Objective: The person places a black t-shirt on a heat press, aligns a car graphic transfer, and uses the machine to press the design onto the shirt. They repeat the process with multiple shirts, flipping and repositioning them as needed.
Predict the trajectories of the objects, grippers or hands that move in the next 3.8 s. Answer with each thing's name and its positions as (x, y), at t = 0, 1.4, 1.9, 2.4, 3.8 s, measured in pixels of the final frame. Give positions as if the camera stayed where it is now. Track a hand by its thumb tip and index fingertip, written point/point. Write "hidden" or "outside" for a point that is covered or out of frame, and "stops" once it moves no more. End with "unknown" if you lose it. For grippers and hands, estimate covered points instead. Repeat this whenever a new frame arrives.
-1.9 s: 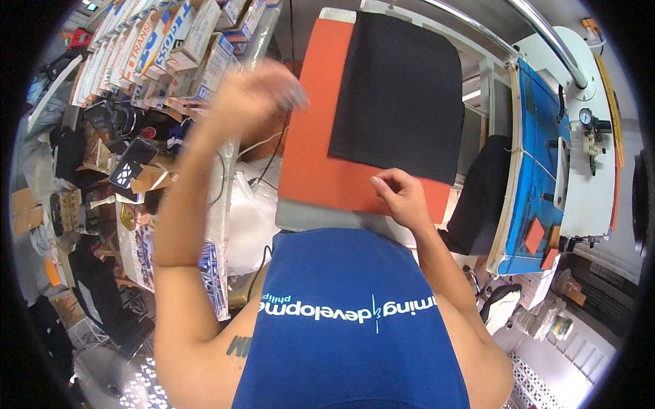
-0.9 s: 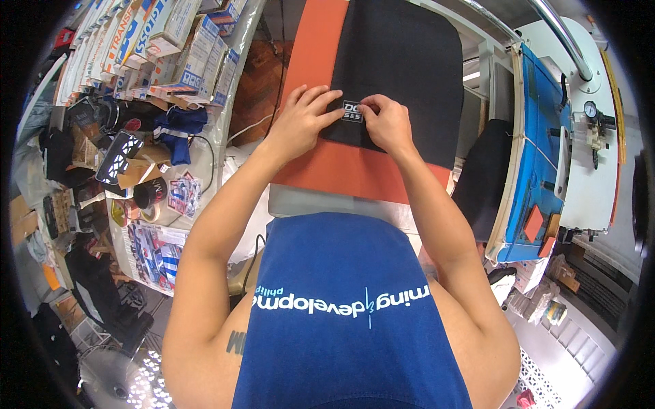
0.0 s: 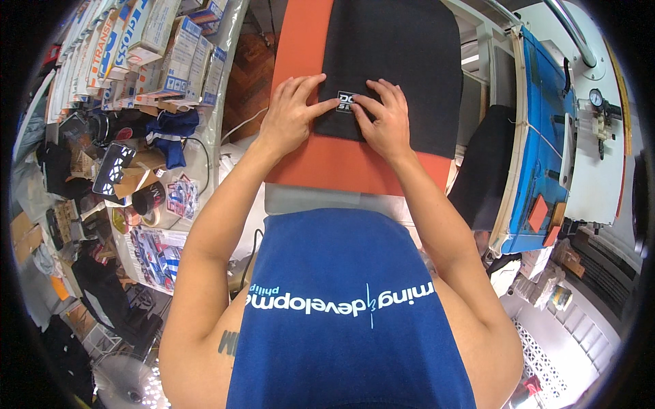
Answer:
blue and white heat press head: (558, 138) (558, 138) (555, 142) (553, 144) (396, 79)
left hand: (311, 109)/(336, 101) (303, 99)/(322, 87) (308, 124)/(319, 114) (323, 120)/(325, 109) (263, 229)/(263, 226)
right hand: (356, 106)/(358, 97) (466, 107)/(471, 102) (572, 197)/(573, 211) (557, 199)/(567, 209) (471, 204)/(474, 198)

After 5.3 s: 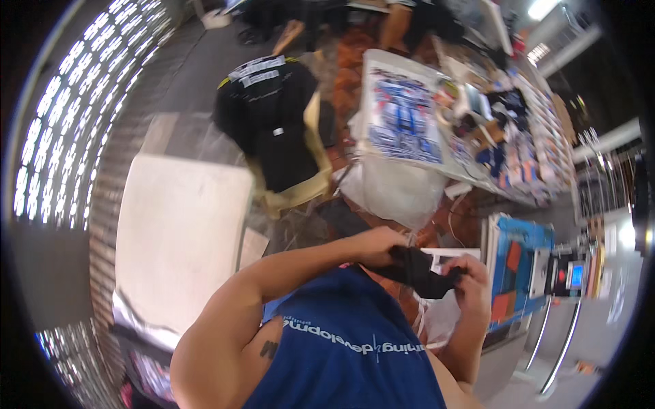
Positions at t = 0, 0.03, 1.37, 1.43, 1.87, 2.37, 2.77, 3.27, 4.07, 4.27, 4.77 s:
black t-shirt with large car print: (418, 271) (414, 262) outside outside hidden hidden outside (172, 382) hidden hidden hidden
left hand: (396, 265)/(401, 253) (389, 256)/(392, 242) outside outside outside unknown
right hand: (458, 276)/(455, 276) (451, 271)/(449, 271) (58, 234)/(45, 231) (37, 235)/(26, 229) (52, 312)/(50, 302) unknown

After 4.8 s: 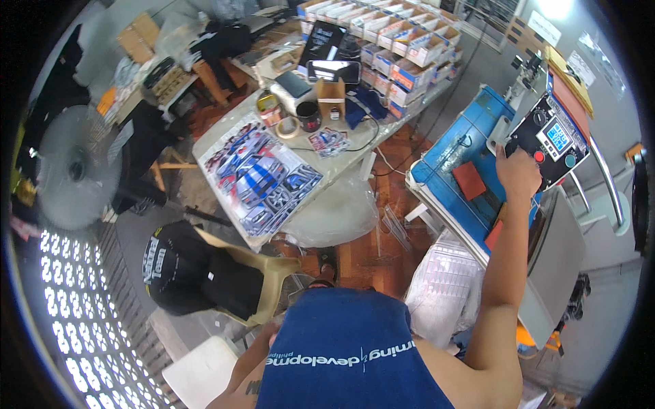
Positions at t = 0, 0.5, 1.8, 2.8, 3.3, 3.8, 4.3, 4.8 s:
black t-shirt with small chest print: hidden hidden (501, 131) (541, 158) (555, 144) (455, 206) (509, 181) (473, 260)
blue and white heat press head: (507, 158) (496, 173) (542, 185) (587, 248) stops
left hand: (286, 324)/(285, 325) (313, 246)/(311, 249) (314, 254)/(313, 259) (500, 128)/(496, 132) (449, 91)/(443, 98) (430, 142)/(424, 144) (461, 192)/(469, 185) (436, 232)/(438, 227)
right hand: (501, 150)/(516, 158) (501, 146)/(510, 163) (542, 206)/(546, 221) (514, 219)/(530, 216) (557, 256)/(558, 240) (466, 237)/(470, 238) (489, 177)/(485, 180) (520, 325)/(527, 314)

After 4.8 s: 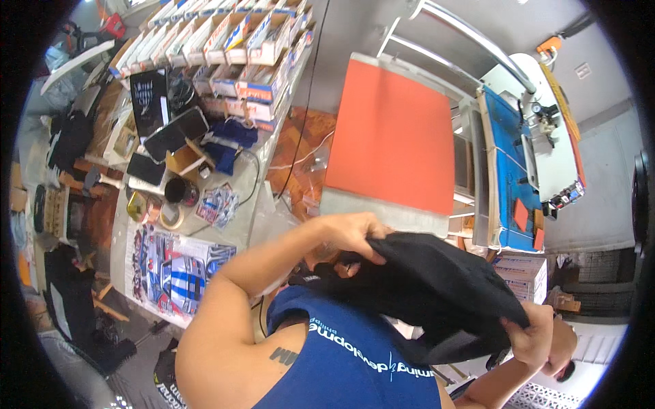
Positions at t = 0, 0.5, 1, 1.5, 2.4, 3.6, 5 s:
black t-shirt with small chest print: (435, 291) (377, 261) (433, 166) (392, 140) (391, 149) (433, 106) (393, 144)
left hand: (381, 261)/(380, 253) (296, 250)/(300, 241) (268, 83)/(266, 73) (331, 41)/(326, 44) (309, 170)/(312, 174) (303, 100)/(304, 106) (388, 121)/(389, 107)
right hand: (500, 325)/(504, 316) (472, 282)/(469, 272) (547, 195)/(548, 192) (469, 103)/(466, 105) (444, 216)/(449, 214) (519, 167)/(524, 162) (410, 128)/(416, 117)

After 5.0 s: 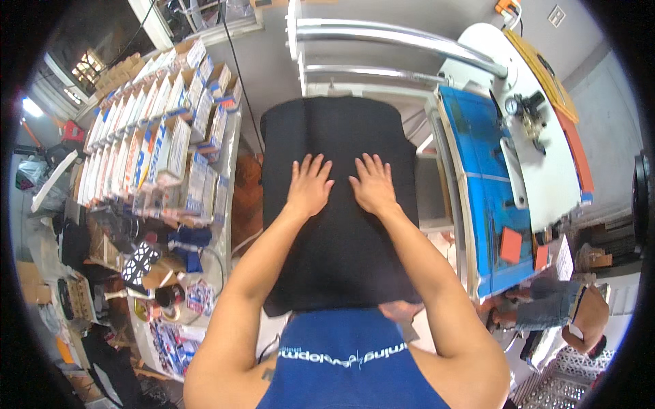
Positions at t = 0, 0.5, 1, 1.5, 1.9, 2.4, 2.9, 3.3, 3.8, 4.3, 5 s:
car graphic transfer sheet: (174, 346) (174, 346) (174, 346) (174, 346) (174, 346) (174, 346) (174, 346) (174, 346) (174, 346) (195, 361) (197, 358)
left hand: (327, 181)/(326, 163) (272, 114)/(263, 117) (262, 136)/(263, 147) (245, 136)/(243, 144) (247, 135)/(247, 145) (262, 206)/(272, 207) (249, 273)/(255, 271) (251, 269)/(259, 268) (274, 283)/(271, 280) (223, 332)/(210, 341) (192, 355)/(193, 359)
right hand: (356, 177)/(362, 160) (397, 117)/(406, 120) (417, 134)/(413, 149) (421, 134)/(425, 142) (427, 129)/(430, 139) (421, 205)/(423, 209) (432, 264)/(426, 263) (439, 261)/(432, 258) (433, 252)/(432, 252) (370, 233)/(373, 216) (369, 235)/(372, 217)

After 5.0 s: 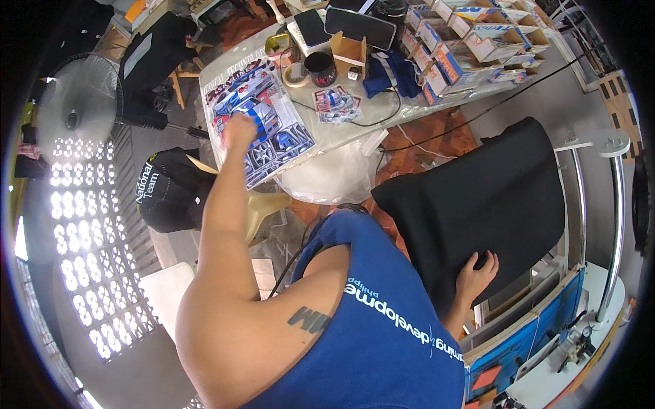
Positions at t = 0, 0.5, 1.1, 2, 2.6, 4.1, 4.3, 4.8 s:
car graphic transfer sheet: (256, 125) (251, 125) (253, 119) (315, 49) (493, 221) (483, 213) stops
left hand: (253, 118)/(247, 120) (294, 135)/(284, 129) (239, 123)/(238, 125) (359, 142)/(360, 141) (450, 217)/(469, 205) (541, 170)/(540, 169) (532, 141)/(529, 138) (504, 113)/(501, 119)
right hand: (477, 255)/(490, 252) (477, 255)/(491, 251) (479, 255)/(490, 252) (472, 227)/(466, 211) (498, 262)/(500, 265) (541, 195)/(546, 199) (548, 217)/(548, 223) (543, 258)/(538, 260)

